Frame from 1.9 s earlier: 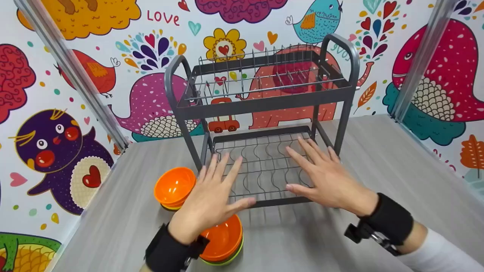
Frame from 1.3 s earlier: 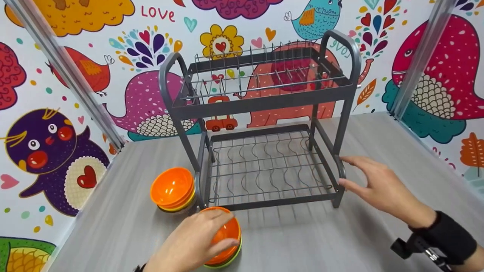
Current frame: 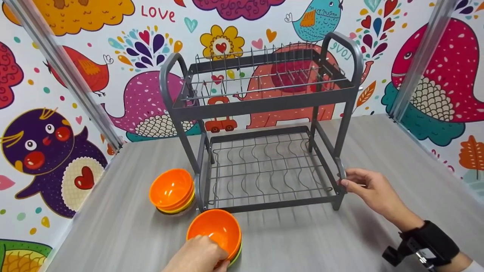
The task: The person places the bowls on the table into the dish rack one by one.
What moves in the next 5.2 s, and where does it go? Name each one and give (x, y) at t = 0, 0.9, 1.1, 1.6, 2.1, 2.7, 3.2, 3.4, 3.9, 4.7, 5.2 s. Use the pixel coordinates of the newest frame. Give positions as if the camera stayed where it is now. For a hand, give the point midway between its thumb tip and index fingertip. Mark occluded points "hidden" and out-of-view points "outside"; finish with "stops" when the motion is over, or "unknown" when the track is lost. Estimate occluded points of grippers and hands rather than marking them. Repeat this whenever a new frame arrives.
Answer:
orange plastic bowl: (214, 233) (221, 226) (236, 213) (270, 204) (275, 202) (285, 164) (270, 133) (271, 129) (278, 130) (292, 136) (296, 137)
left hand: (224, 269) (228, 262) (237, 253) (265, 243) (272, 239) (246, 194) (240, 208) stops
right hand: (340, 182) (340, 182) (342, 178) (303, 212) (297, 220) (299, 182) (283, 144) (282, 135) (288, 130) (301, 137) (302, 138)

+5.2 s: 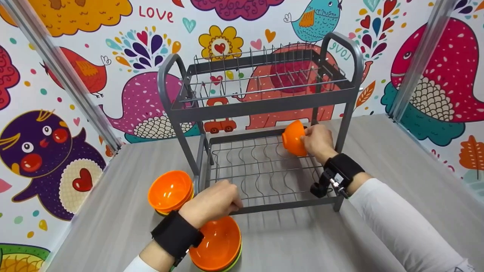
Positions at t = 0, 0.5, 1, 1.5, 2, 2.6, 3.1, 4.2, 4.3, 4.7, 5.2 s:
orange plastic bowl: (216, 243) (216, 243) (216, 243) (216, 243) (216, 243) (216, 243) (216, 238) (216, 239) (216, 239) (220, 230) (245, 220)
left hand: (241, 212) (241, 212) (240, 212) (242, 212) (239, 211) (232, 228) outside outside outside (223, 269) (240, 258)
right hand: (302, 139) (299, 140) (299, 141) (298, 156) (314, 202) stops

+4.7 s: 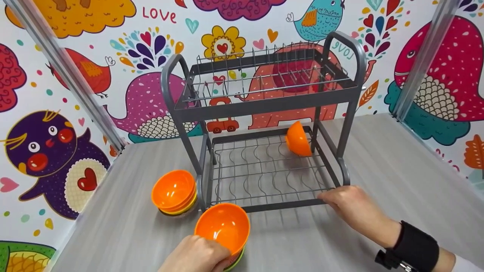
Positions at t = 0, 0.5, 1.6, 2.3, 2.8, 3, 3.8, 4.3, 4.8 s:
orange plastic bowl: (223, 229) (248, 219) (268, 219) (272, 195) (260, 162) (256, 149) (263, 134) (269, 137) (271, 141)
left hand: (226, 267) (243, 256) (260, 255) (240, 208) (229, 214) stops
right hand: (321, 203) (320, 202) (292, 236) (290, 213) (281, 175) (277, 160) (274, 138) (279, 141) (279, 143)

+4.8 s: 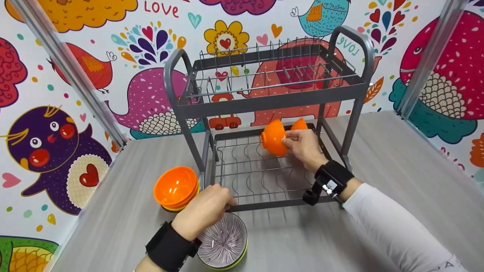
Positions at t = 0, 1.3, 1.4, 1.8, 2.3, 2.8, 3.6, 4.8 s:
left hand: (231, 208) (231, 209) (231, 208) (231, 208) (231, 209) (231, 209) (210, 228) (205, 232)
right hand: (282, 141) (278, 143) (277, 144) (280, 141) (293, 170) (314, 197) (323, 204) (322, 203)

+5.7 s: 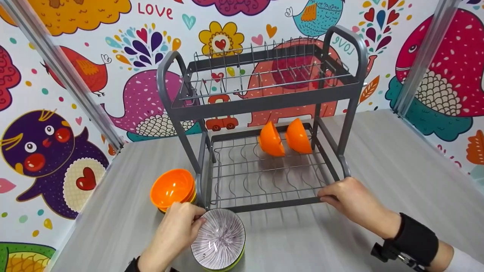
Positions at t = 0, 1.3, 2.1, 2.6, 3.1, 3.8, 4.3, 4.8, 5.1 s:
striped ceramic bowl: (219, 239) (244, 233) (257, 221) (250, 190) (235, 148) (234, 131) (241, 138) (242, 142) (242, 142)
left hand: (205, 225) (236, 213) (233, 197) (231, 216) (230, 213) stops
right hand: (320, 204) (264, 243) (279, 235) (271, 205) (252, 153) (243, 131) (246, 138) (247, 144) (245, 145)

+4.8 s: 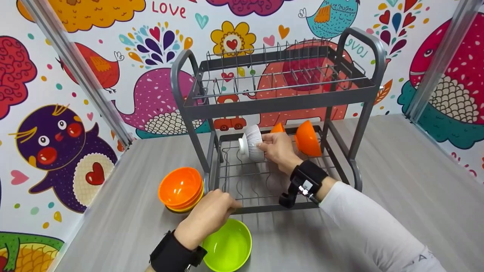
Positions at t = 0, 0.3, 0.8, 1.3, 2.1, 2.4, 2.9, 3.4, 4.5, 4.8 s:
left hand: (239, 212) (238, 212) (239, 212) (239, 212) (238, 212) (239, 211) (238, 211) (239, 212) (217, 233) (217, 234)
right hand: (256, 145) (254, 145) (254, 146) (252, 147) (253, 149) (259, 148) (291, 182) (314, 208) stops

